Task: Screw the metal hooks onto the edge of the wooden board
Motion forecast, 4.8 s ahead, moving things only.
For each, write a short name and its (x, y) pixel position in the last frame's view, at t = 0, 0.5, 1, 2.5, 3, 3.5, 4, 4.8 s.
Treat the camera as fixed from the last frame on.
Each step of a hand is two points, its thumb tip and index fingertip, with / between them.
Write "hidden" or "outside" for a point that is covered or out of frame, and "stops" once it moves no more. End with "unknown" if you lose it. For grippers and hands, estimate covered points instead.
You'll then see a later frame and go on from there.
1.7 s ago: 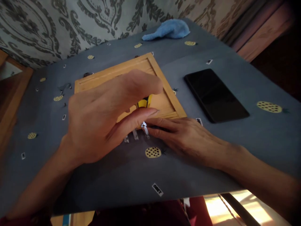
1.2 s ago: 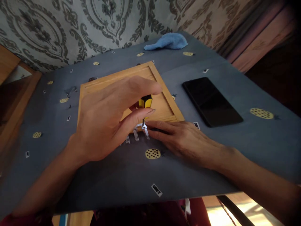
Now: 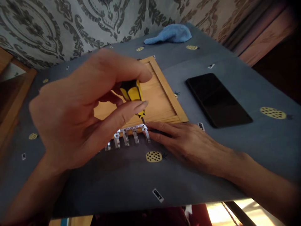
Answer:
yellow and black screwdriver: (135, 97) (139, 101) (142, 104) (131, 94) (139, 102) (143, 108) (144, 110) (146, 108)
left hand: (140, 108)/(149, 84) (143, 102)/(151, 96) (145, 105)/(158, 92) (135, 96)/(145, 70) (148, 107)/(170, 80) (145, 118)/(177, 94) (144, 120)/(177, 99) (151, 116)/(167, 106)

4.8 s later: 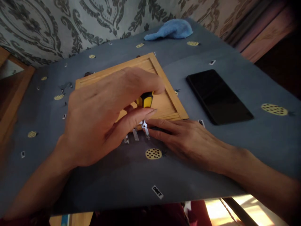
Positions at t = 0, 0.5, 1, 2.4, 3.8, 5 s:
yellow and black screwdriver: (146, 103) (144, 98) (134, 95) (153, 111) hidden (158, 104)

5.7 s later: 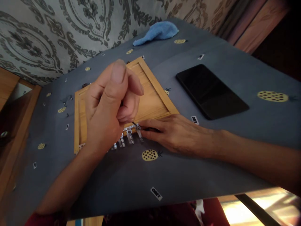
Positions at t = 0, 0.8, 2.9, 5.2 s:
yellow and black screwdriver: (132, 122) (129, 111) (117, 112) (123, 99)
left hand: (125, 54)/(142, 99) (149, 51)/(149, 78) (128, 82)/(130, 95) unknown

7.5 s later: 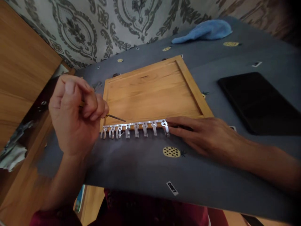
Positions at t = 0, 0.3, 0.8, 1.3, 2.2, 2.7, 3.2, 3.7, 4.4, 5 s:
left hand: (75, 76)/(91, 94) (71, 89)/(80, 104) (78, 94)/(86, 109) (62, 91)/(70, 103) (106, 95)/(106, 91) (96, 99)/(92, 96) (99, 100)/(96, 96) (98, 100)/(95, 97) (93, 96)/(91, 95) (161, 118)/(169, 110)

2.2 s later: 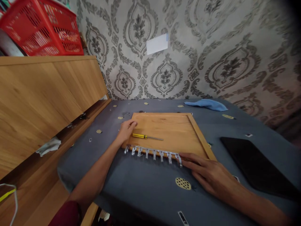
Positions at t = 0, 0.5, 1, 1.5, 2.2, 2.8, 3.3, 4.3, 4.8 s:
left hand: (136, 122)/(135, 120) (124, 122)/(122, 119) (126, 123)/(124, 120) (125, 124)/(123, 121) (124, 119)/(123, 119) (178, 149)/(184, 146) (180, 152)/(187, 149) (185, 155)/(191, 152) (186, 156)/(188, 152)
right hand: (193, 166)/(178, 163) (193, 167)/(177, 163) (193, 170)/(178, 163) (192, 170)/(178, 163) (193, 170)/(178, 163) (191, 171)/(177, 162) (192, 171)/(180, 165) (192, 171)/(183, 167) (191, 171)/(182, 166)

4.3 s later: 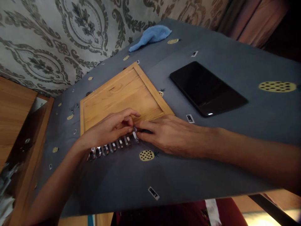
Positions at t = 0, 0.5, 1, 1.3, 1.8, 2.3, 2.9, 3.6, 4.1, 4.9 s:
yellow and black screwdriver: (89, 133) (89, 133) (89, 133) (89, 133) (89, 133) (98, 127) (96, 126) (95, 130) (92, 127) (25, 136)
left hand: (134, 128)/(141, 117) (135, 128)/(140, 118) (134, 127)/(138, 120) (126, 125)/(131, 118) (119, 130)/(125, 122) (94, 120)/(97, 118) (95, 120)/(99, 123) (96, 130)/(96, 124) (92, 126)/(93, 120) (44, 116)/(59, 110)

